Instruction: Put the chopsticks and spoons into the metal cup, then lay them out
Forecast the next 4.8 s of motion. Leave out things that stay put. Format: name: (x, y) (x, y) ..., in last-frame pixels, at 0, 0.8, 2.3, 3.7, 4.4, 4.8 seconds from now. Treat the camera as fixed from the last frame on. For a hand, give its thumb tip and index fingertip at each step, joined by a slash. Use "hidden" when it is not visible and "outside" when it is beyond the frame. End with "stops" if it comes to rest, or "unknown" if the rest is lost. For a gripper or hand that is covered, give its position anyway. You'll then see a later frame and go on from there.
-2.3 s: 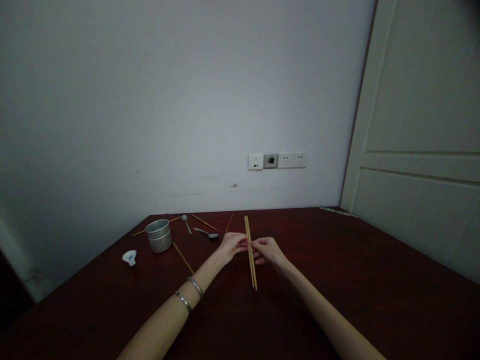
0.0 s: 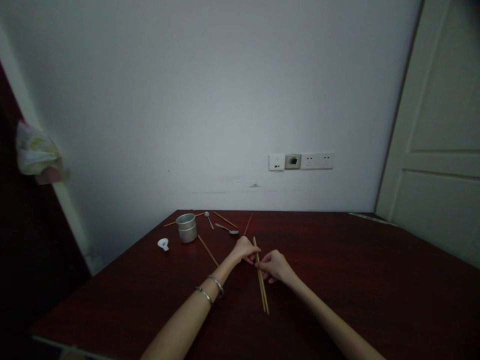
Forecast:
wooden chopstick: (211, 255) (211, 255) (211, 255) (212, 259) (228, 232) (258, 233)
wooden chopstick: (226, 220) (226, 220) (226, 220) (226, 219) (249, 211) (266, 229)
left hand: (262, 251)/(257, 254) (263, 254)/(258, 257) (206, 243)/(199, 251) (206, 246)/(203, 252) (225, 218)/(223, 225) (252, 218)/(252, 224)
right hand: (256, 265)/(260, 269) (257, 268)/(263, 271) (251, 223)/(253, 227) (227, 219)/(228, 220) (248, 213)/(248, 213) (264, 230)/(264, 229)

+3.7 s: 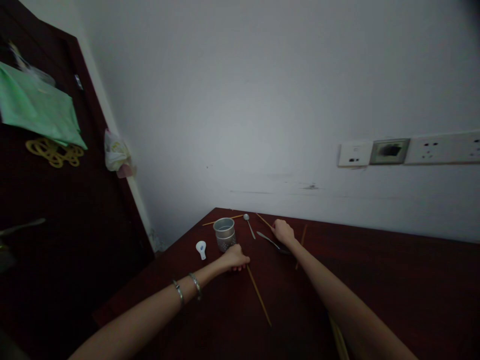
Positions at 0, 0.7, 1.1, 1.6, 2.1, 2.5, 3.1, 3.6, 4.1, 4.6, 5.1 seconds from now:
wooden chopstick: (257, 291) (283, 263) (339, 277) (362, 295) (360, 300) (358, 305) (355, 307) (358, 310) (362, 309) (361, 314) (366, 333)
wooden chopstick: (271, 228) (311, 228) (349, 271) (360, 293) (356, 297) (350, 299) (348, 299) (347, 300) (350, 296) (352, 297) (353, 309)
left hand: (248, 261)/(244, 268) (274, 234)/(272, 243) (320, 241)/(319, 251) (339, 255)/(340, 266) (348, 259)/(345, 274) (350, 260)/(350, 271) (350, 261)/(350, 273) (352, 263)/(352, 275) (354, 264)/(353, 274) (355, 268)/(351, 278) (354, 270)/(343, 283)
right hand: (272, 228)/(273, 228) (309, 229)/(307, 228) (351, 272)/(347, 267) (366, 294)/(358, 288) (363, 299)/(359, 294) (359, 304)/(354, 297) (356, 296)/(349, 297) (356, 299)/(354, 303) (350, 289)/(356, 292) (358, 297)/(361, 299) (361, 312)/(366, 310)

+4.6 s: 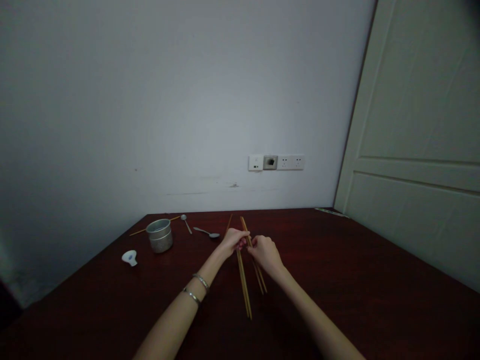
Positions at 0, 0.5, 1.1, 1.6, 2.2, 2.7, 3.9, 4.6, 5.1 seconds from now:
wooden chopstick: (251, 255) (253, 265) (252, 277) (250, 277) (248, 278) stops
wooden chopstick: (254, 254) (255, 262) (256, 272) (254, 275) (250, 277) stops
light wooden chopstick: (156, 226) (156, 226) (156, 226) (156, 226) (156, 226) (156, 226) (157, 224) (152, 184) (223, 200)
reddish-brown wooden chopstick: (228, 225) (228, 225) (228, 225) (228, 225) (228, 225) (228, 225) (227, 231) (240, 218) (256, 219)
left hand: (250, 232)/(249, 239) (250, 233)/(246, 243) (238, 239)/(236, 245) (239, 251)/(235, 257) (240, 252)/(236, 257) (237, 229)/(235, 238) (156, 228)/(152, 230) (148, 191)/(147, 191) (223, 208)/(221, 207)
right hand: (251, 247)/(253, 248) (252, 255)/(254, 253) (254, 265)/(256, 264) (248, 261)/(250, 259) (246, 264)/(247, 260) (247, 248)/(247, 248) (227, 224)/(229, 224) (239, 207)/(241, 213) (251, 208)/(252, 212)

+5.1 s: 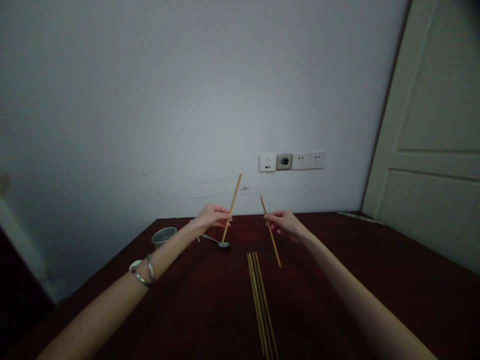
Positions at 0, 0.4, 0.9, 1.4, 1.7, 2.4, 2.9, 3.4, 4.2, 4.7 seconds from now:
light wooden chopstick: (232, 208) (260, 244) (266, 253) (266, 256) (268, 259) (273, 294) (274, 299) (271, 302) (270, 297) (270, 297)
reddish-brown wooden chopstick: (271, 231) (274, 246) (271, 254) (269, 256) (271, 260) (276, 296) (277, 300) (275, 303) (273, 297) (273, 297)
left hand: (233, 218)/(230, 216) (265, 249)/(260, 248) (271, 258)/(266, 257) (271, 259)/(266, 258) (274, 262)/(268, 261) (243, 237)/(242, 242) (241, 239)/(240, 244) (242, 241)/(242, 247) (216, 224)/(217, 228) (203, 238)/(203, 240)
right hand: (264, 217)/(265, 221) (269, 232)/(270, 235) (265, 239)/(266, 243) (264, 240)/(264, 244) (265, 243)/(265, 248) (266, 276)/(270, 279) (267, 283)/(271, 280) (266, 284)/(270, 278) (259, 247)/(260, 252) (238, 235)/(238, 238)

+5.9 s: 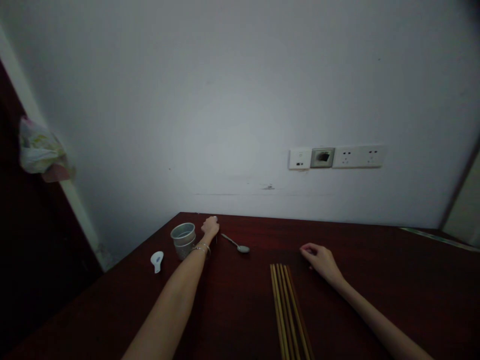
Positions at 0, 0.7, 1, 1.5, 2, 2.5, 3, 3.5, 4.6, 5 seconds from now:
long slim metal spoon: (216, 228) (251, 215) (272, 229) (274, 232) (302, 214) (315, 242) (316, 267) (311, 267) (307, 307) (306, 305)
left hand: (218, 225)/(216, 223) (252, 210)/(251, 211) (276, 221)/(274, 222) (278, 223)/(276, 226) (283, 221)/(282, 215) (309, 246)/(315, 239) (328, 259)/(327, 265) (301, 240)/(301, 247) (265, 233)/(267, 241) (265, 234)/(268, 243)
right hand: (302, 250)/(300, 252) (302, 250)/(300, 253) (300, 251)/(299, 253) (266, 255)/(262, 252) (302, 234)/(302, 240) (319, 245)/(324, 257) (311, 234)/(318, 246) (307, 234)/(303, 227) (290, 273)/(296, 263) (293, 274)/(293, 264)

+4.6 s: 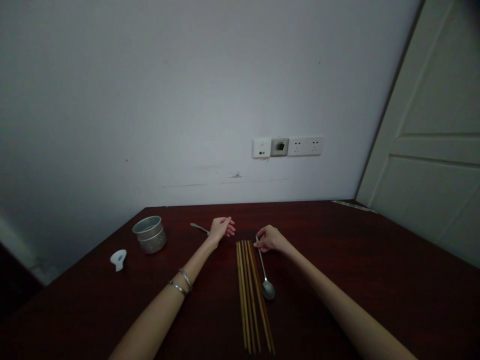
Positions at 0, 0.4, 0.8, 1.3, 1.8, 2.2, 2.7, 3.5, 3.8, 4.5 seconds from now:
metal tablespoon: (204, 230) (204, 230) (204, 230) (204, 230) (204, 230) (204, 230) (204, 234) (213, 224) (245, 225) (268, 244)
left hand: (231, 217)/(233, 224) (231, 218)/(234, 225) (231, 218)/(235, 225) (233, 219)/(236, 226) (232, 206)/(235, 213) (205, 219)/(203, 226) (208, 230)/(203, 237) (215, 223)/(215, 229) (245, 223)/(245, 232) (270, 236)/(264, 247)
right hand: (252, 247)/(257, 238) (254, 248)/(255, 240) (254, 248)/(255, 239) (255, 249)/(255, 240) (275, 225)/(273, 224) (275, 226)/(273, 226) (276, 227)/(274, 227) (275, 227)/(273, 226) (271, 214)/(270, 214) (265, 213)/(265, 212)

